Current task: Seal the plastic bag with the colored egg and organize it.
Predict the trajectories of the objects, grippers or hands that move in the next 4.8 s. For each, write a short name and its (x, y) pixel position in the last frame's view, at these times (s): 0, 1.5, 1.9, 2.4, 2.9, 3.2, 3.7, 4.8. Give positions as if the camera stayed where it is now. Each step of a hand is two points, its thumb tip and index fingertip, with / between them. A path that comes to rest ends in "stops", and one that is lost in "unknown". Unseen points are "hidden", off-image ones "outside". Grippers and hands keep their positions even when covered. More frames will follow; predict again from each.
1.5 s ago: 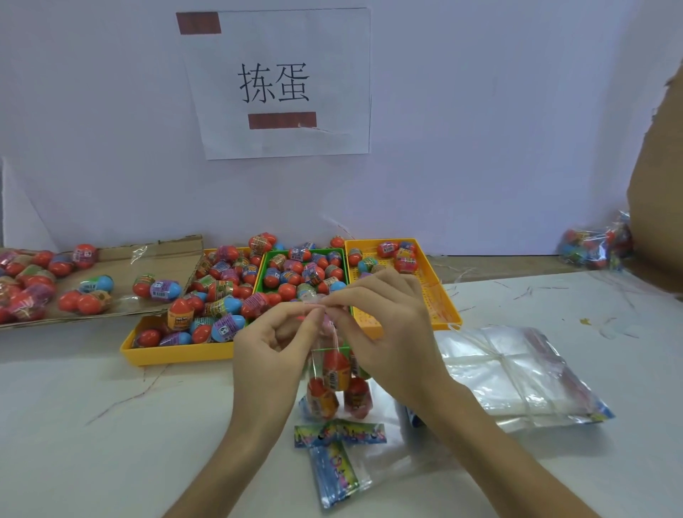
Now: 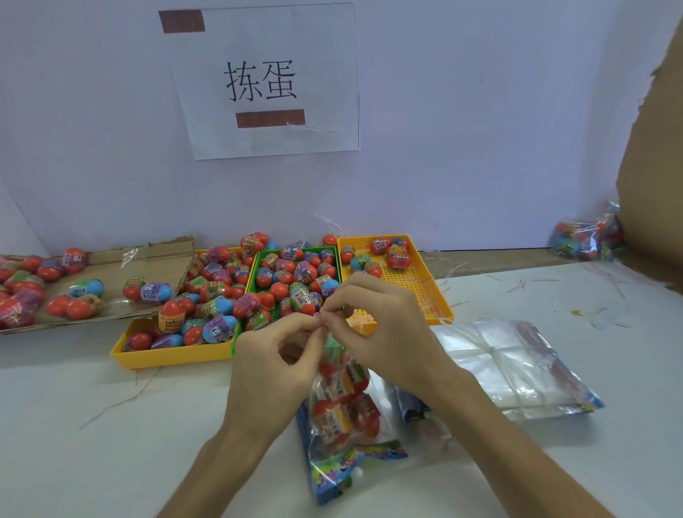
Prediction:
clear plastic bag filled with colored eggs: (344, 404) (332, 395) (294, 359) (302, 361) (312, 359) (315, 342) (318, 348) (324, 330)
thin clear adhesive backing strip: hidden (349, 299) (440, 263) hidden hidden hidden hidden hidden
left hand: (327, 328)/(338, 325) (313, 320)/(323, 324) (255, 296)/(270, 301) (265, 300)/(278, 304) (283, 298)/(292, 294) (281, 292)/(284, 282) (316, 318)/(316, 312) (292, 307)/(296, 302)
right hand: (327, 311)/(325, 310) (369, 280)/(367, 285) (460, 254)/(457, 260) (515, 238)/(502, 285) (350, 312)/(352, 297) (338, 303)/(341, 308) (332, 302)/(339, 307) (350, 291)/(342, 286)

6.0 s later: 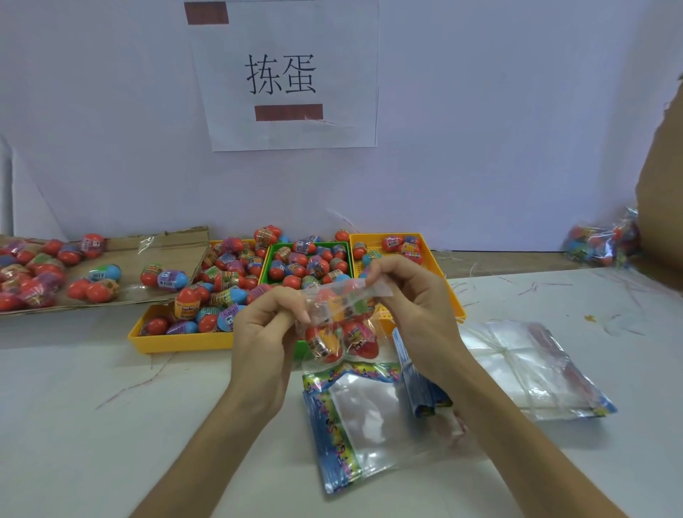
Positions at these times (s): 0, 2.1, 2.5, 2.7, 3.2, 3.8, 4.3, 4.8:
clear plastic bag filled with colored eggs: (341, 324) hidden hidden (298, 335) (307, 314) (333, 308) (337, 306) (332, 288)

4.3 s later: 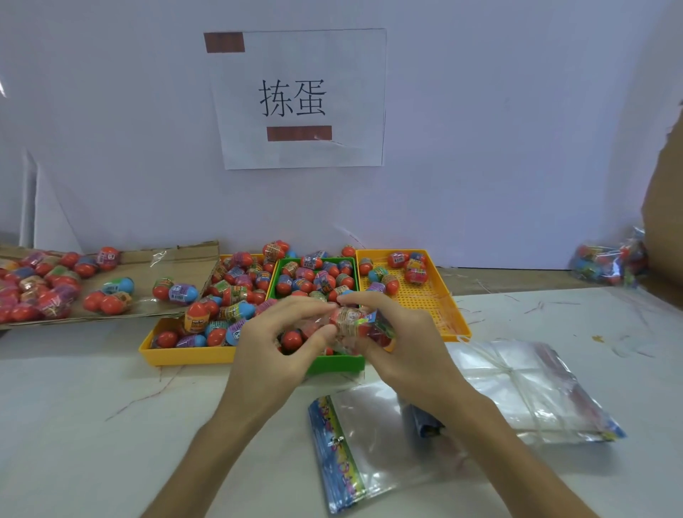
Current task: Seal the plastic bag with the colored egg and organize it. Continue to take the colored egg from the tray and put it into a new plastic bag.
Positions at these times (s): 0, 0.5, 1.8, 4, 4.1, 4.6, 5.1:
clear plastic bag filled with colored eggs: (344, 324) (339, 305) (343, 304) hidden (587, 262) (590, 303) (590, 303)
clear plastic bag with colorful header: (371, 441) (371, 441) (371, 441) (371, 441) (371, 441) (383, 426) (385, 425)
left hand: (334, 325)/(338, 304) (302, 306)/(310, 296) (305, 309)/(312, 324) (323, 324)/(335, 331) (332, 338)/(344, 346) (385, 405)/(390, 378) (369, 393)/(383, 380)
right hand: (347, 335)/(338, 293) (351, 318)/(362, 270) (361, 310)/(370, 324) unknown

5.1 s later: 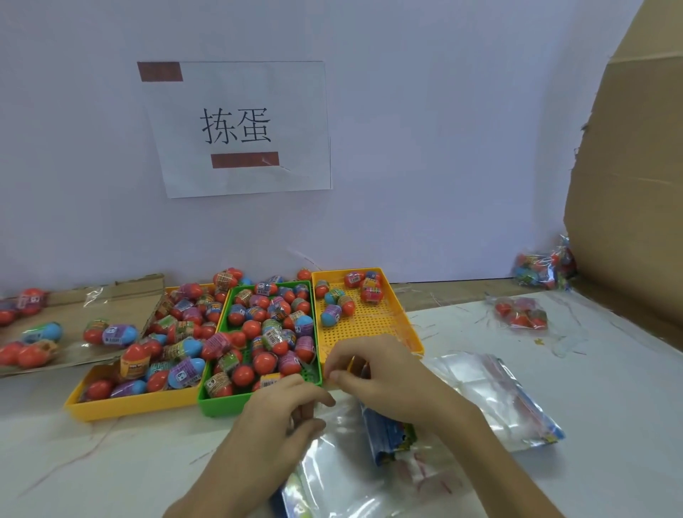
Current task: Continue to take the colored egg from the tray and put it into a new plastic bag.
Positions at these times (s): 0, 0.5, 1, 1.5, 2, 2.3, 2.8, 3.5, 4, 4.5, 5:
clear plastic bag filled with colored eggs: (520, 313) (506, 301) (496, 293) (379, 318) hidden hidden hidden hidden hidden hidden hidden
clear plastic bag with colorful header: (336, 459) (284, 392) (299, 395) (296, 400) (313, 391) (310, 404) (287, 352) (278, 331) (258, 347) (284, 332) (284, 343)
left hand: (324, 423)/(337, 409) (263, 367)/(280, 334) (279, 380)/(298, 348) (280, 371)/(298, 351) (285, 381)/(303, 356) (278, 373)/(289, 342) (279, 360)/(289, 355) (246, 338)/(244, 335) (325, 390)/(310, 391) (296, 371)/(292, 392) (302, 378)/(292, 394)
right hand: (330, 369)/(322, 378) (473, 289)/(476, 284) (503, 308)/(509, 306) (384, 304)/(375, 305) (410, 263)/(397, 261) (301, 345)/(296, 333) (321, 331)/(330, 319) (327, 331)/(323, 334) (298, 364)/(304, 366) (309, 353)/(317, 355) (317, 342)/(319, 341)

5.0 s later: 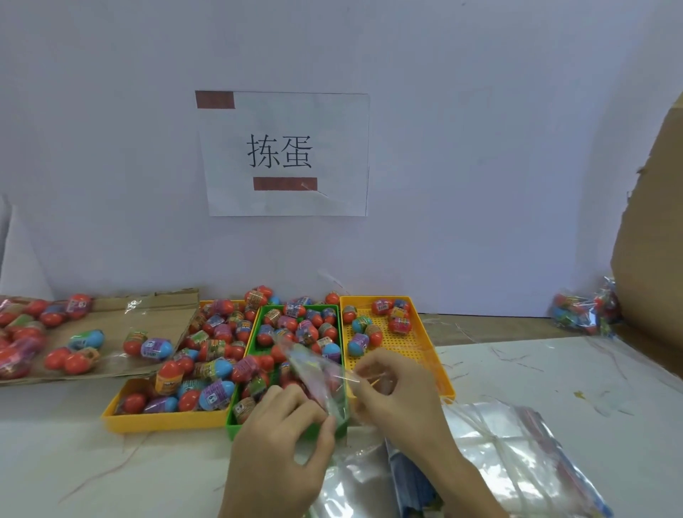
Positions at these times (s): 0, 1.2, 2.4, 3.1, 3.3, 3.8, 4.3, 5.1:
clear plastic bag with colorful header: (318, 382) (281, 392) (267, 402) (271, 411) (274, 412) (281, 416) (282, 417) (268, 434)
red egg with tan wrapper: hidden hidden (300, 357) (296, 379) (290, 392) (295, 412) (282, 421) hidden
red egg with pink wrapper: hidden hidden hidden hidden hidden (319, 367) (306, 389) (310, 394)
left hand: (332, 417)/(320, 433) (253, 396)/(261, 415) (241, 391)/(253, 406) (264, 400)/(269, 415) (268, 400)/(273, 414) (277, 403)/(280, 412) (284, 407)/(288, 411) (292, 415)/(292, 387)
right hand: (346, 377)/(350, 378) (324, 398)/(303, 386) (311, 366)/(307, 344) (309, 382)/(294, 358) (306, 384)/(285, 365) (324, 363)/(317, 331) (313, 375)/(300, 376) (325, 376)/(317, 373)

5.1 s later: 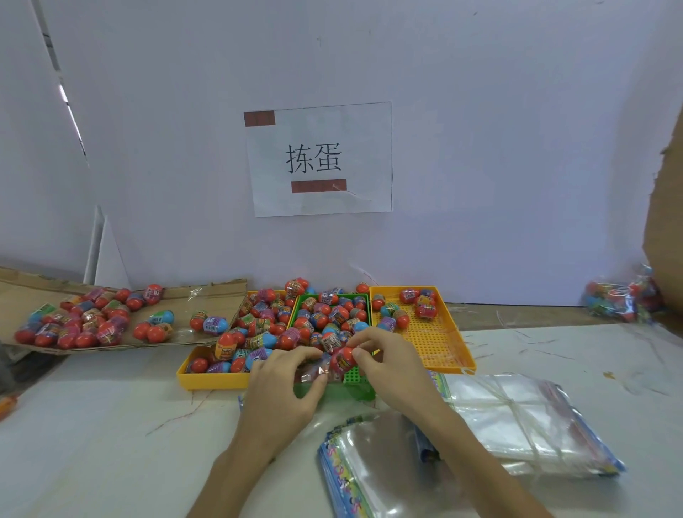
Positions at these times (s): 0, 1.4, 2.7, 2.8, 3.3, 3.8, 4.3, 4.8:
clear plastic bag with colorful header: (307, 390) (301, 408) (300, 399) (299, 399) (325, 397) (326, 402) (325, 385) (330, 389)
red egg with tan wrapper: hidden hidden hidden hidden (317, 387) (311, 381) (305, 375) (320, 388)
red egg with pink wrapper: (343, 360) (332, 371) (324, 354) (323, 354) (327, 356) (333, 381) (339, 374) (341, 370)
left hand: (327, 374)/(327, 354) (315, 368)/(320, 375) (313, 353)/(323, 348) (313, 347)/(333, 352) (323, 360)/(329, 336) (336, 395)/(338, 345) (335, 379)/(329, 346) (341, 405)/(346, 366)
right hand: (355, 345)/(348, 343) (319, 380)/(327, 366) (323, 361)/(321, 340) (326, 358)/(323, 335) (339, 348)/(334, 347) (340, 378)/(325, 368) (337, 375)/(338, 363) (348, 352)/(341, 354)

